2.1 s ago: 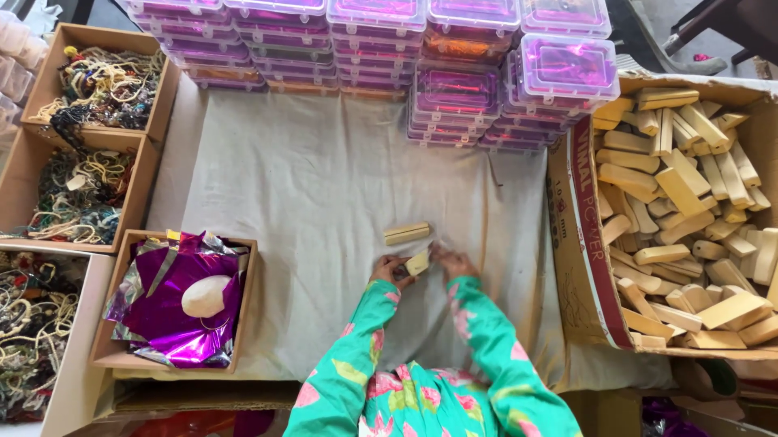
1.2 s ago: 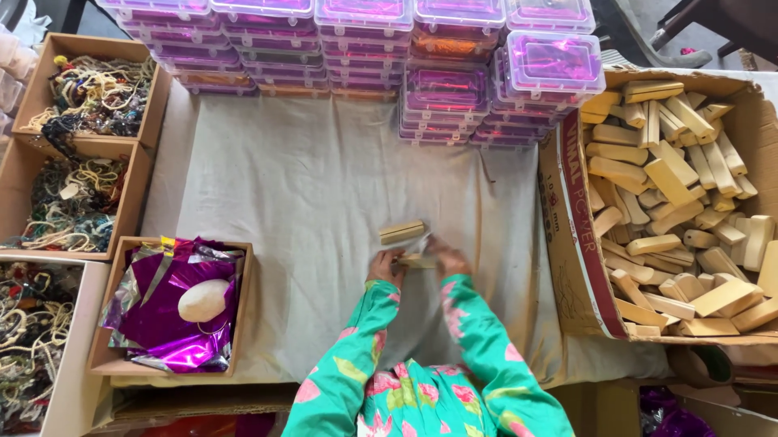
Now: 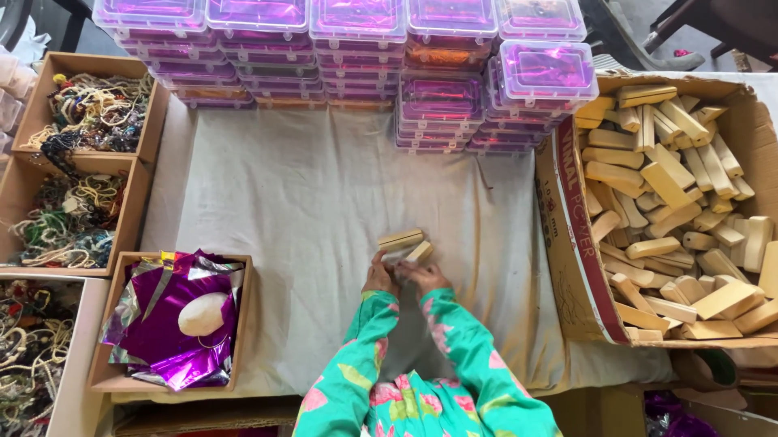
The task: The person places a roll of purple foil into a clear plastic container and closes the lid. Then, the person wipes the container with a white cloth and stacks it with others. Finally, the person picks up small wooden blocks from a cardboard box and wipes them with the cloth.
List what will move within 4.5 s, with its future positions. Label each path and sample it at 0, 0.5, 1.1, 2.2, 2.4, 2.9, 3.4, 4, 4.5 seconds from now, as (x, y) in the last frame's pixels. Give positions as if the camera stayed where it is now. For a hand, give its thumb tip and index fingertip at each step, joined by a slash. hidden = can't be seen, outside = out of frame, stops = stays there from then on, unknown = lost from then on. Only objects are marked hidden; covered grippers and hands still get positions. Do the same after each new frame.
small wooden block: (415, 256) (417, 258) (422, 257) (431, 258) (423, 262) stops
small white cloth: (405, 267) (446, 242) (426, 263) (424, 263) (440, 248) (446, 251) (422, 259) (440, 249) (409, 273)
left hand: (396, 278)/(383, 251) (409, 276)/(406, 253) (420, 291)/(409, 271) (412, 283)/(409, 267) (412, 283)/(410, 265) (417, 284)/(411, 262) (419, 277)/(407, 257) (414, 276)/(405, 258) (401, 265)/(404, 271)
right hand: (421, 281)/(401, 267) (451, 247)/(446, 236) (423, 272)/(416, 264) (434, 276)/(419, 263) (443, 264)/(430, 250) (451, 254)/(442, 242) (427, 270)/(419, 261) (443, 260)/(435, 249) (425, 277)/(416, 264)

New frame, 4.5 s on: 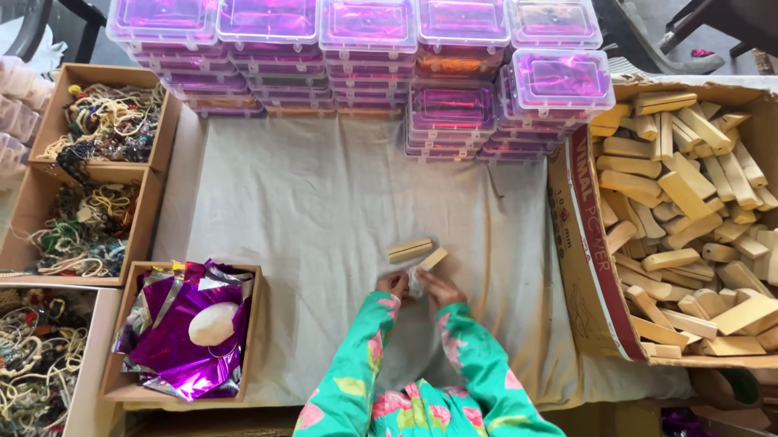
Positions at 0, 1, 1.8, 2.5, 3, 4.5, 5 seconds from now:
small wooden block: (429, 263) (442, 266) (425, 265) (365, 255) stops
small wooden block: (410, 250) (410, 250) (410, 250) (410, 250) (412, 239) (420, 271) (419, 271)
small white cloth: (416, 280) (422, 270) (458, 272) (457, 270) (462, 270) (434, 257) (430, 258)
left hand: (408, 271)/(411, 276) (411, 271)/(416, 283) (401, 267)/(408, 277) (356, 268)/(369, 287) (400, 252)/(396, 239) (411, 277)/(408, 263) (413, 279)/(407, 263)
right hand: (432, 284)/(423, 271) (435, 273)/(426, 261) (460, 271)/(458, 259) (462, 270)/(460, 258) (465, 270)/(462, 258) (443, 273)/(430, 256) (441, 269)/(430, 255)

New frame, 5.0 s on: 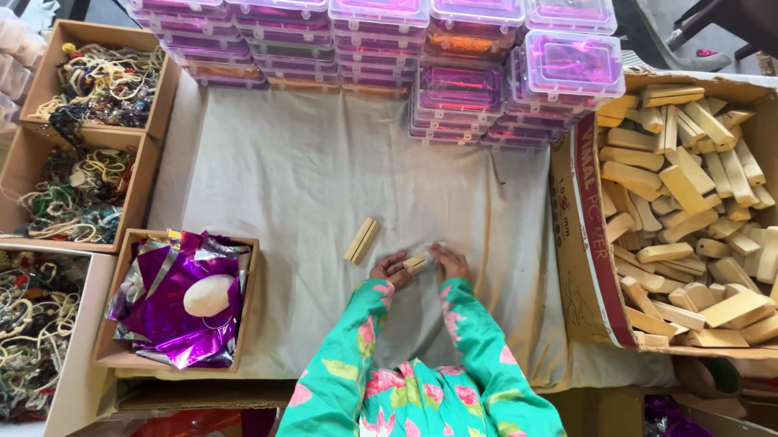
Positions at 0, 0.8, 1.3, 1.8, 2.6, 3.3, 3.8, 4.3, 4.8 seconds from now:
small wooden block: (417, 261) (422, 258) (422, 259) (430, 257) (434, 262) (424, 251) stops
small white cloth: (429, 249) (442, 248) (439, 253) (416, 263) (418, 267) (418, 264) (416, 262) (423, 256) (424, 256)
right hand: (439, 260)/(429, 246) (445, 261)/(432, 246) (445, 263)/(433, 247) (430, 271)/(416, 258) (422, 273)/(420, 261) (426, 273)/(420, 261) stops

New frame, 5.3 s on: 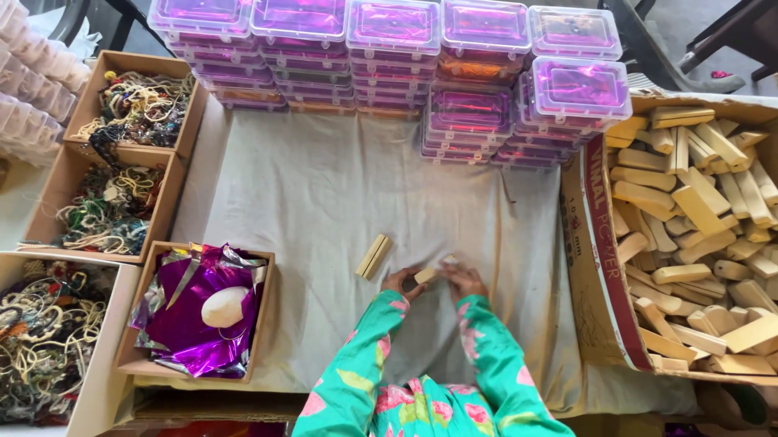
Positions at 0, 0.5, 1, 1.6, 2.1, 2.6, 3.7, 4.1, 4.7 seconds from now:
small white cloth: (447, 262) (451, 262) (454, 259) (449, 260) (461, 266) (463, 273) (426, 271) stops
right hand: (447, 283)/(434, 273) (447, 279)/(436, 269) (455, 275)/(443, 263) (451, 278)/(440, 264) (468, 278)/(460, 260) (470, 279)/(465, 265) (442, 287)/(430, 268) (437, 281)/(431, 269) (441, 284)/(425, 270)

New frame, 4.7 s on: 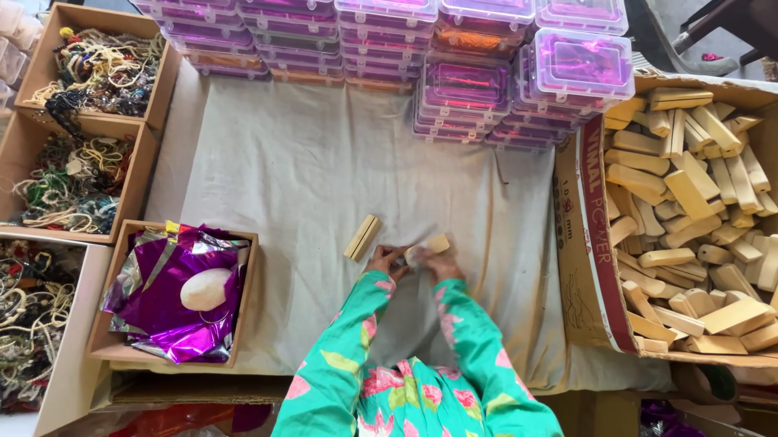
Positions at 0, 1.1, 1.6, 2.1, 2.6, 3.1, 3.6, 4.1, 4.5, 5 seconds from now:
small white cloth: (416, 255) (438, 244) (439, 243) (437, 243) (433, 240) (429, 243) (431, 245) (416, 248) (411, 251) (448, 246)
right hand: (431, 266)/(416, 252) (443, 259)/(429, 247) (431, 261)/(426, 251) (435, 256)/(428, 247) (428, 258)/(427, 254) (429, 262)/(419, 249) (430, 265)/(425, 256) (426, 264)/(410, 249) (426, 265)/(409, 247) (452, 246)/(451, 236)

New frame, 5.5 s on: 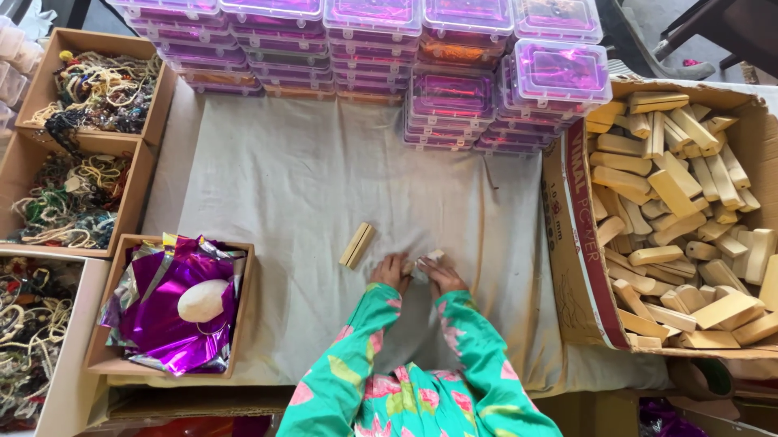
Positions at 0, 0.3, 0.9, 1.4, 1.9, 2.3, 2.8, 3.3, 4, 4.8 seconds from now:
small wooden block: (357, 245) (357, 245) (357, 245) (357, 245) (357, 245) (357, 245) (364, 240) (396, 248) (416, 258) (418, 260)
small wooden block: (424, 260) (421, 257) (428, 261) (420, 263) (423, 259) (424, 267) (442, 253) (432, 255) (426, 262) (428, 262)
small white cloth: (424, 266) (437, 251) (420, 263) (432, 251) (433, 250) (489, 239) stops
left hand: (407, 273)/(407, 255) (408, 270)/(407, 260) (411, 278)/(407, 265) (411, 268)/(407, 263) (412, 271)/(408, 262) (413, 276)/(410, 263) (369, 249)/(366, 234) (390, 259)/(389, 252) (415, 267)/(411, 260) (426, 283)/(412, 266)
right hand: (433, 274)/(419, 262) (446, 264)/(434, 249) (426, 275)/(418, 262) (437, 265)/(427, 253) (439, 265)/(432, 255) (446, 262)/(442, 245) (442, 265)/(445, 248) (433, 256)/(434, 248) (426, 264)/(426, 252) (426, 267)/(430, 250)

